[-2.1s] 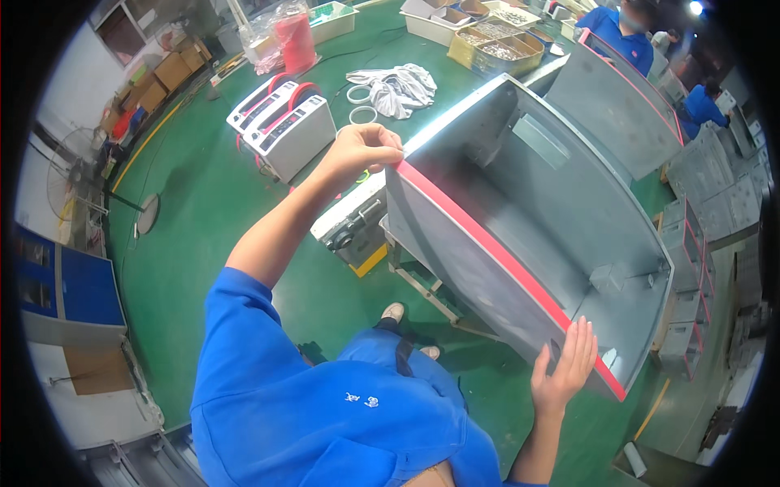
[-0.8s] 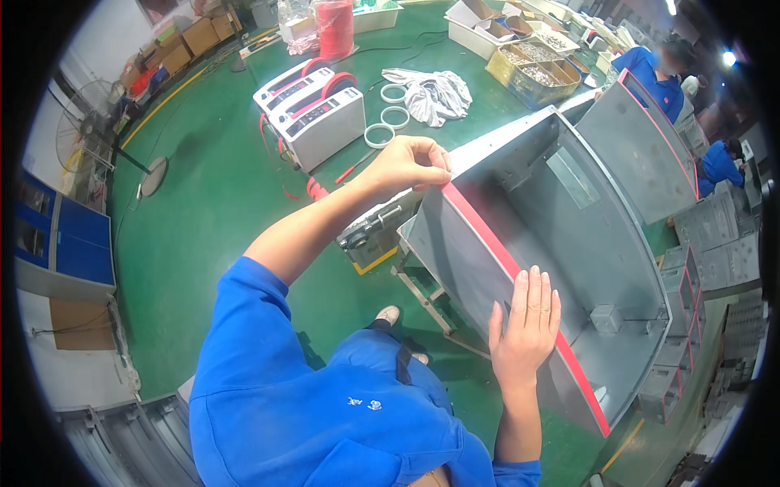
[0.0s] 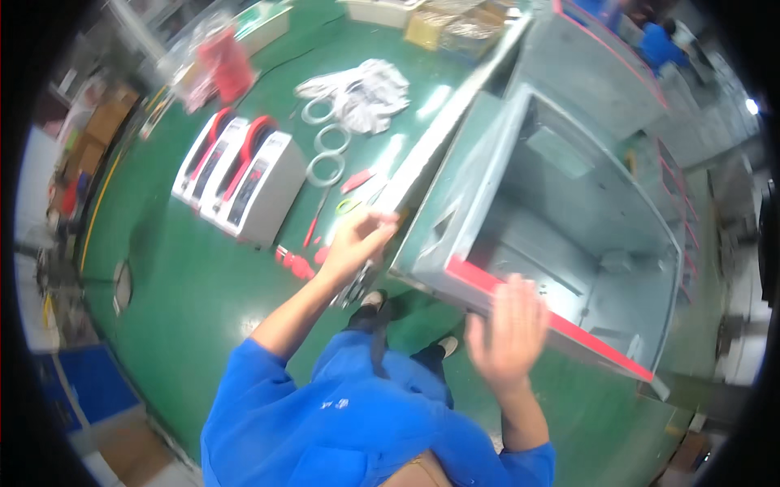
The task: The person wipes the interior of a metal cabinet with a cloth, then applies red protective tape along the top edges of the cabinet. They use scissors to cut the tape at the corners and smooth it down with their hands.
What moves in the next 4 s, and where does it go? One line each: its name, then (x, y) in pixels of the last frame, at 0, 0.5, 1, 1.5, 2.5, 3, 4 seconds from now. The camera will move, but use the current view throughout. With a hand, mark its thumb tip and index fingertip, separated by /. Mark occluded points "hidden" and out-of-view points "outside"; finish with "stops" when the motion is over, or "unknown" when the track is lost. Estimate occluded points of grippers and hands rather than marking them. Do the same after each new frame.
grey metal cabinet: (555, 237) (587, 260) (599, 263) (603, 248) (598, 241) (591, 252) (607, 295)
red tape strip: (555, 321) (578, 335) (573, 337) (597, 331) (657, 311) (655, 317) (629, 330)
left hand: (391, 231)/(392, 222) (443, 275)/(457, 265) (492, 216)/(503, 203) (510, 279)/(511, 268) (513, 242)/(530, 214) (515, 247)/(516, 211) (543, 236)/(538, 219)
right hand: (481, 319)/(502, 289) (503, 326)/(521, 300) (633, 388)/(647, 381) (670, 319)/(675, 307) (545, 390)/(570, 371) (552, 379)/(576, 372) (553, 412)/(575, 409)

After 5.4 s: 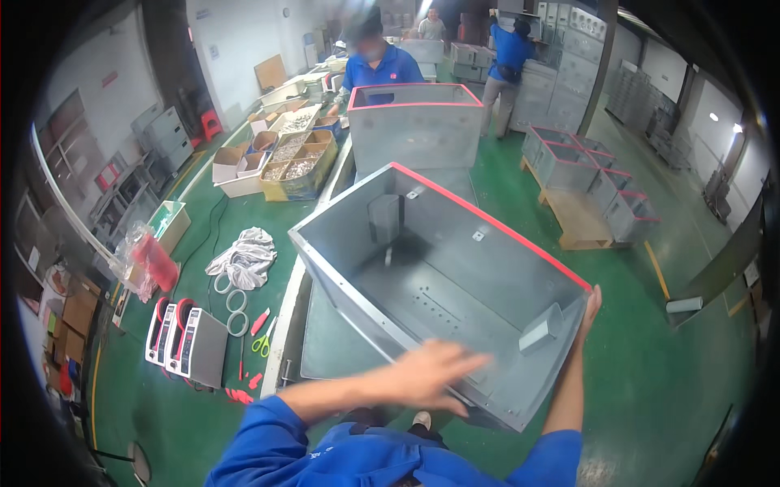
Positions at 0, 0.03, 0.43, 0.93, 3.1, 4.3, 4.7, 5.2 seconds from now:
grey metal cabinet: (439, 292) (438, 293) (441, 292) (430, 295) (415, 289) stops
red tape strip: (494, 222) (493, 222) (491, 221) (465, 217) (414, 200) stops
red tape strip: hidden hidden hidden hidden hidden (175, 373) (178, 378) (209, 450)
left hand: (459, 401)/(478, 352) (442, 390)/(467, 336) (339, 309)/(360, 270) (337, 332)/(333, 310) (288, 439)/(290, 437) (176, 379)/(174, 379) (174, 382)/(181, 388) (203, 448)/(210, 453)
right hand: (589, 301)/(596, 290) (585, 306)/(592, 294) (530, 407)/(528, 399) (528, 410)/(525, 400) (198, 374)/(191, 366) (447, 476)/(451, 477) (426, 463)/(431, 463) outside/(401, 485)

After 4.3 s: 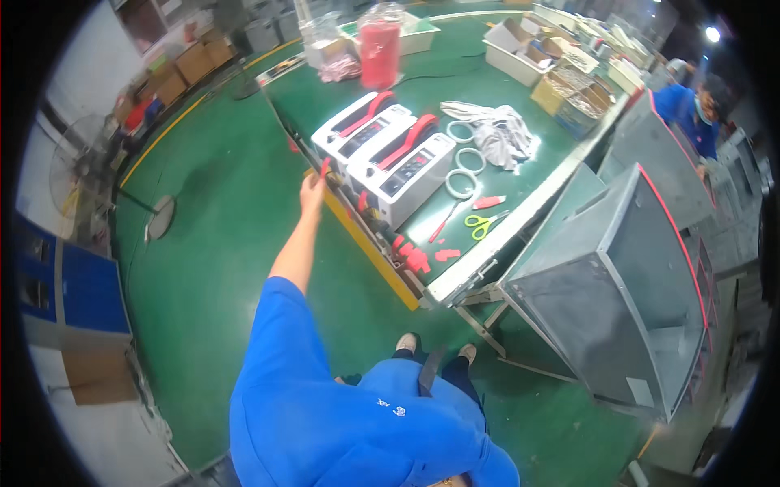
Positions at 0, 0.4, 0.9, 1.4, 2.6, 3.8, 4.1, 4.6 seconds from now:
red tape strip: (324, 170) (318, 176) (297, 275) (367, 286) (395, 332) (405, 338) (477, 366) (484, 378)
left hand: (322, 178)/(314, 175) (311, 177)/(312, 189) (292, 269)/(294, 278) (361, 271)/(363, 280) (398, 296)/(399, 304) (410, 308)/(411, 316) (452, 355)/(450, 355) (464, 372)/(471, 364)
right hand: (480, 440)/(478, 442) (486, 421)/(485, 421) (468, 435)/(468, 430) (567, 433)/(581, 428) unknown

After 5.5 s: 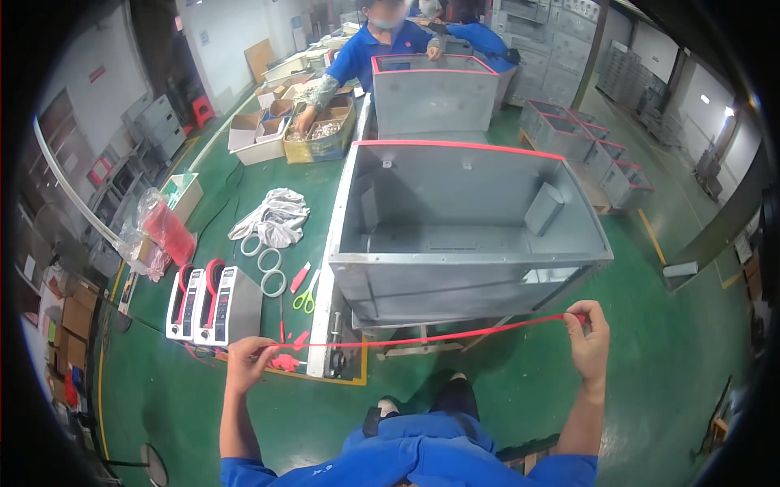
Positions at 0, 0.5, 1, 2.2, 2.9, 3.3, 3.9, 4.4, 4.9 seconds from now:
red tape strip: (424, 340) (495, 256) (493, 240) (488, 213) (508, 220) (513, 220) (513, 247) stops
left hand: (275, 349)/(273, 345) (304, 275)/(303, 277) (310, 244)/(312, 249) (319, 235)/(320, 230) (311, 232)/(310, 236) (292, 225)/(293, 227) (291, 236)/(291, 240) (295, 239)/(295, 243) (296, 245)/(294, 249)
right hand: (566, 315)/(572, 313) (609, 249)/(610, 251) (604, 240)/(605, 241) (598, 224)/(597, 224) (608, 215)/(608, 214) (606, 213)/(606, 213) (605, 239)/(606, 242) (603, 241)/(601, 242) (601, 242)/(601, 244)

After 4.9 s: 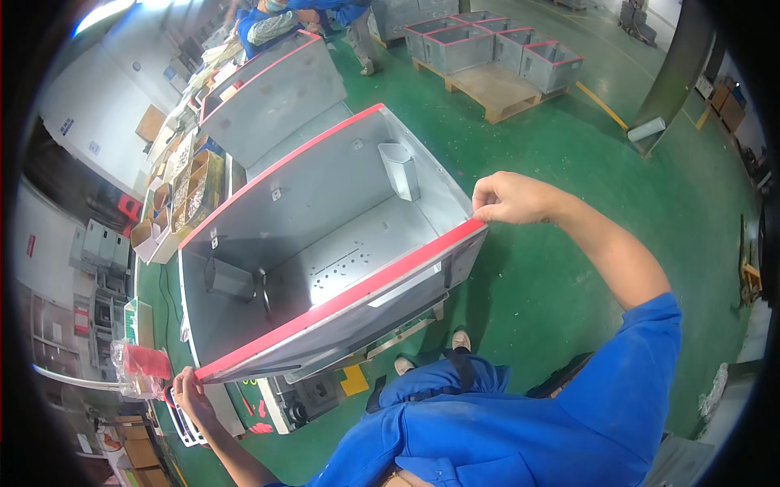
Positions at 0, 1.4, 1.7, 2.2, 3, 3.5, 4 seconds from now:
red tape strip: (344, 298) (345, 301) (346, 301) (346, 302) (332, 310) (324, 317) (323, 317)
right hand: (479, 216)/(484, 215) (480, 218)/(485, 215) (482, 220)/(484, 218) (485, 205)/(484, 203) (484, 210)/(486, 206) (487, 207)/(489, 204) (491, 204)/(493, 200)

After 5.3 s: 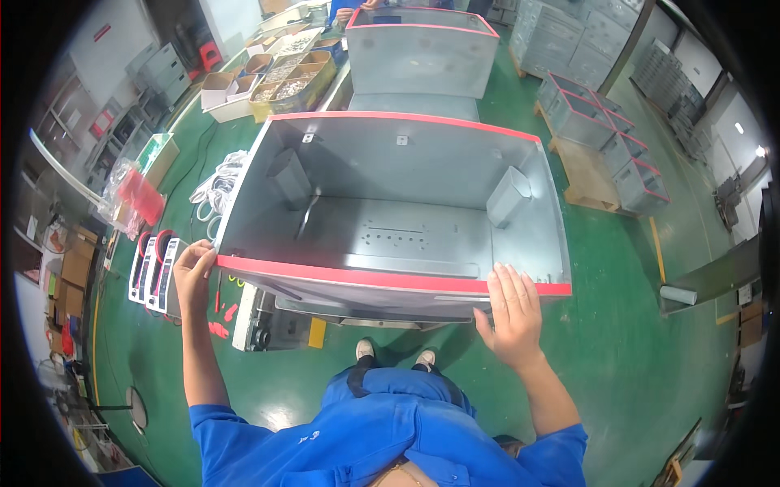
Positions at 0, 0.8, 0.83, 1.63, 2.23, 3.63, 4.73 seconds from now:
grey metal cabinet: (392, 219) (388, 228) (388, 229) (388, 231) (390, 226) (392, 221) (413, 209)
red tape strip: (406, 117) (406, 112) (405, 112) (396, 112) (390, 110) (394, 109) (398, 116)
red tape strip: (390, 280) (358, 275) (357, 275) (339, 274) (322, 271) (326, 272) (356, 276)
left hand: (211, 254)/(209, 257) (216, 251)/(214, 253) (215, 252)/(214, 253) (217, 254)/(217, 256) (220, 251)/(220, 256) (229, 250)/(220, 239) (230, 252)/(236, 243)
right hand: (484, 309)/(494, 276) (495, 303)/(499, 272) (496, 303)/(499, 272) (387, 306)/(385, 268) (384, 301)/(378, 268) (391, 300)/(384, 268) (248, 289)/(229, 258)

